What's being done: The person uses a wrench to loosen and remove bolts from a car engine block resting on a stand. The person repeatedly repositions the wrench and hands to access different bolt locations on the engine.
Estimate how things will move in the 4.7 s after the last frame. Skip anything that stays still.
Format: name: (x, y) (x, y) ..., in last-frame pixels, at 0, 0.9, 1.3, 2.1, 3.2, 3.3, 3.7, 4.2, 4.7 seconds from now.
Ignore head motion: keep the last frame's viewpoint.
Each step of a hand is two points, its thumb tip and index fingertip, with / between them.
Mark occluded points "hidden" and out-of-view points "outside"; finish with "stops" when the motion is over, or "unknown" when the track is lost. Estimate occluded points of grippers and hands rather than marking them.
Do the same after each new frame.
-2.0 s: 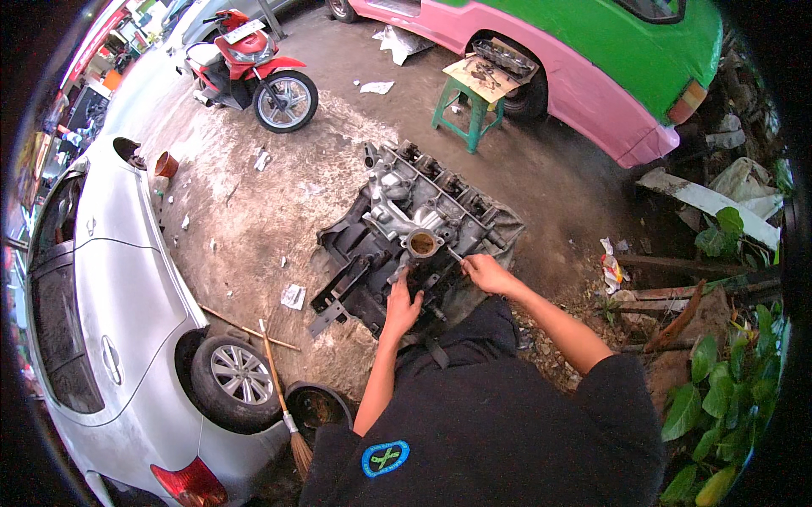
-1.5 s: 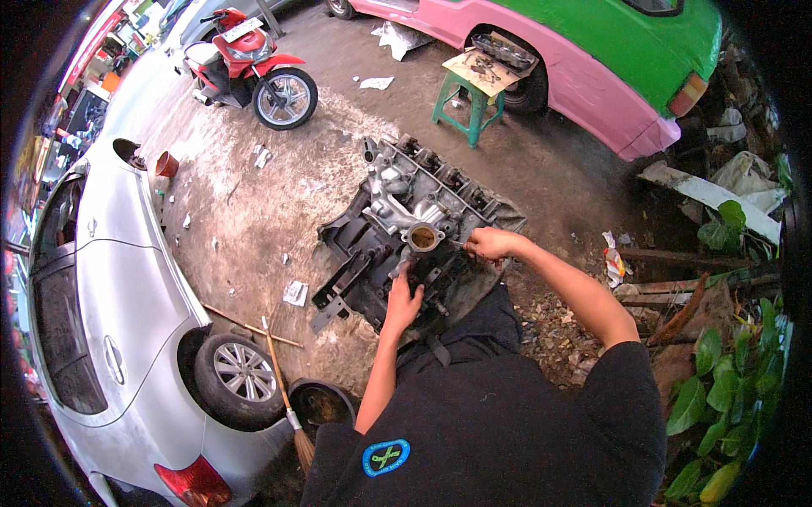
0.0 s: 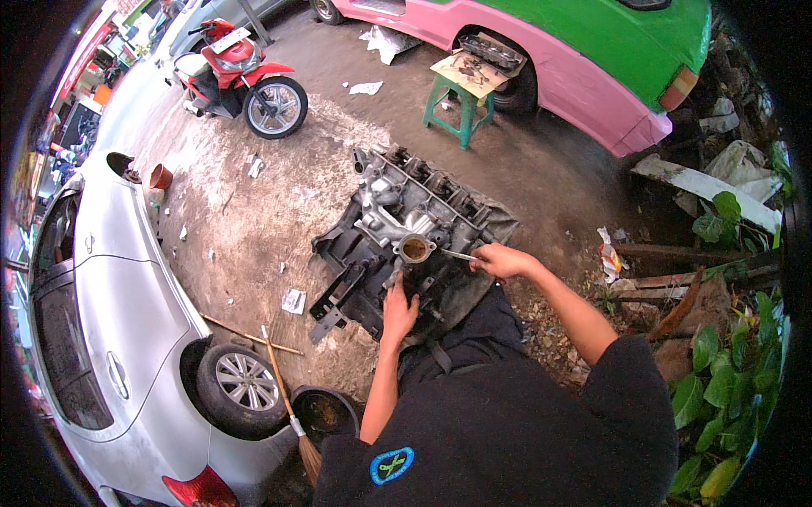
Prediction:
metal socket wrench: (464, 257) (546, 241) (569, 214) (527, 116) (491, 106) (490, 104) (494, 88) (492, 80) (488, 144)
small dark bolt: hidden hidden hidden hidden (495, 88) (494, 86) (496, 71) (489, 65) (467, 129)
left hand: (415, 296)/(399, 271) (507, 269)/(498, 252) (546, 219)/(543, 208) (513, 96)/(511, 101) (481, 100)/(482, 105) (480, 98)/(481, 102) (482, 81)/(484, 85) (481, 69)/(483, 73) (469, 129)/(468, 137)
right hand: (473, 266)/(476, 270) (557, 253)/(550, 258) (580, 228)/(572, 230) (541, 124)/(536, 127) (495, 89)/(494, 86) (496, 88)/(494, 85) (496, 73)/(496, 70) (492, 66)/(490, 62) (470, 126)/(463, 124)

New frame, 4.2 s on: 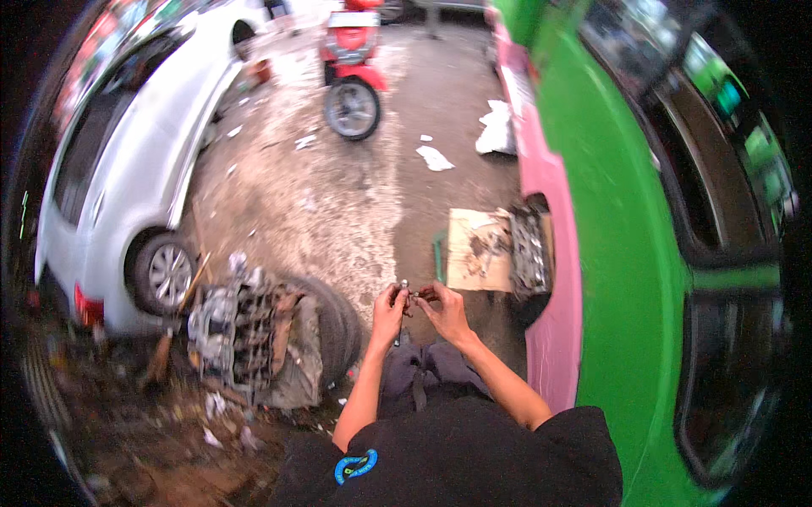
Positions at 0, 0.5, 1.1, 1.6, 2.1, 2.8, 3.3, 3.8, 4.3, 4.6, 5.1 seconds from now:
metal socket wrench: (401, 311) (311, 356) (287, 376) (291, 339) (290, 293) (243, 293) (244, 329) (247, 337) stops
small dark bolt: (417, 295) (306, 331) (275, 359) (264, 323) (288, 288) (250, 291) hidden hidden hidden hidden hidden
left hand: (405, 290)/(409, 294) (305, 334)/(310, 335) (261, 376)/(269, 373) (275, 350)/(281, 348) (284, 313)/(286, 311) (243, 313)/(246, 311) (237, 323)/(242, 331) (242, 328)/(248, 336) (246, 328)/(254, 336) (249, 329)/(258, 336) (243, 331)/(254, 337)
right hand: (420, 299)/(424, 292) (312, 332)/(308, 325) (279, 357)/(272, 356) (265, 315)/(264, 320) (283, 280)/(285, 289) (246, 285)/(253, 292) (206, 323)/(213, 325) stops

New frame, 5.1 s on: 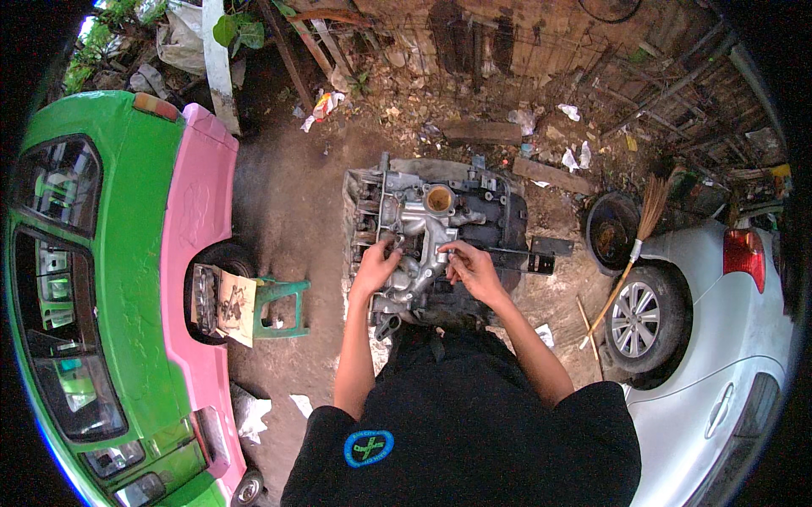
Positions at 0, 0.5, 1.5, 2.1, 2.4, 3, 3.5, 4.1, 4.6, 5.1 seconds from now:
metal socket wrench: (393, 245) (403, 243) (492, 218) (459, 236) (460, 236) (460, 236) (460, 236) (460, 236) (443, 222) (396, 238)
left hand: (400, 250)/(395, 243) (399, 255)/(397, 242) (410, 257)/(417, 253) (411, 255)/(419, 252) (409, 250)/(420, 246) (402, 254)/(418, 244) (401, 258)/(419, 248) (401, 253)/(416, 246) (421, 244)/(428, 229) (383, 243)/(385, 240)
right hand: (450, 255)/(440, 251) (418, 248)/(414, 235) (525, 181)/(508, 187) (456, 224)/(456, 236) (455, 228)/(455, 236) (455, 228)/(455, 235) (455, 225)/(455, 236) (454, 229)/(454, 235) (454, 211)/(440, 221) (451, 212)/(444, 211)

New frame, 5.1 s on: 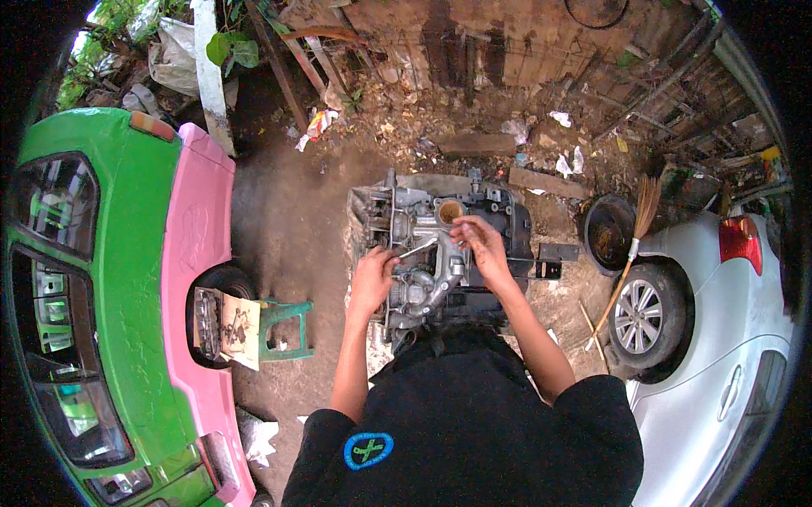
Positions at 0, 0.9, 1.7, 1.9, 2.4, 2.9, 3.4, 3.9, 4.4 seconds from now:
metal socket wrench: (409, 253) (403, 250) (398, 264) (400, 266) (415, 246) (403, 239) (394, 262) (395, 260) (407, 252)
left hand: (396, 259)/(397, 256) (401, 254)/(397, 249) (399, 269)/(395, 267) (403, 272)/(397, 270) (409, 247)/(412, 243) (398, 238)/(400, 231) (403, 271)/(402, 265) (401, 263)/(399, 259) (405, 252)/(403, 246)

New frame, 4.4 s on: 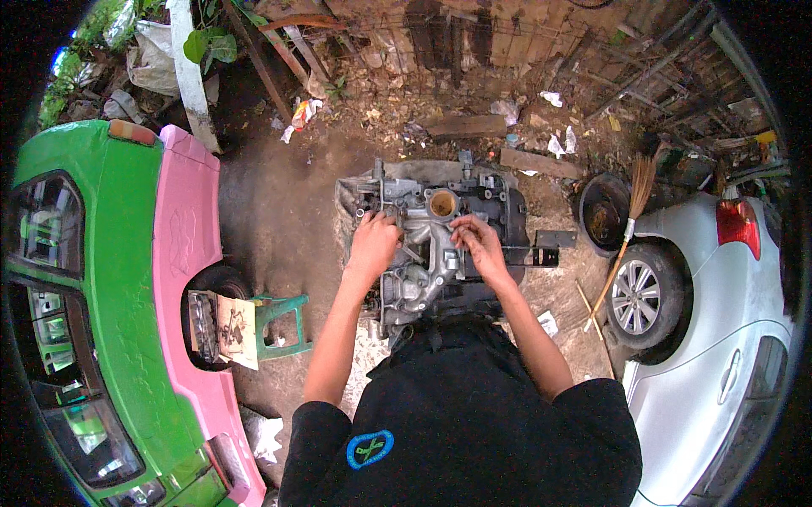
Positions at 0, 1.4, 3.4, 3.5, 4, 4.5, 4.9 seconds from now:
metal socket wrench: (398, 245) (394, 232) (397, 236) (389, 241) (383, 258) (387, 258) (392, 252)
left hand: (397, 245)/(394, 238) (390, 233)/(386, 221) (391, 237)/(390, 223) (384, 244)/(380, 231) (391, 264)/(386, 255) (399, 262)/(392, 258) (395, 256)/(391, 250)

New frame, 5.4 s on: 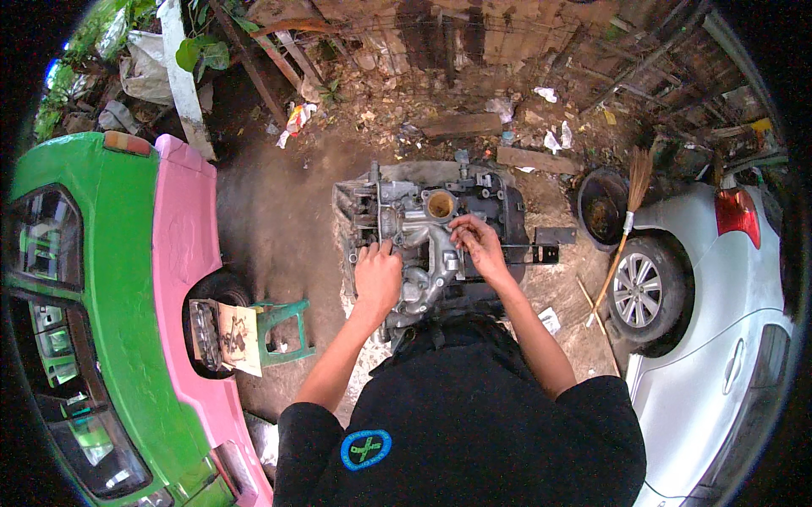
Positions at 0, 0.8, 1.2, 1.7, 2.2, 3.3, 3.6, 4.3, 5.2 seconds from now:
metal socket wrench: (387, 260) (400, 236) (387, 257) (384, 265) (385, 261) (396, 241) (396, 239) (385, 270) (392, 250)
left hand: (397, 266)/(393, 262) (398, 237)/(394, 214) (386, 260)/(372, 245) (390, 267)/(381, 258) (388, 264)/(380, 256) (390, 237)/(386, 216) (385, 237)/(377, 220) (386, 269)/(376, 265) (384, 249)/(377, 241)

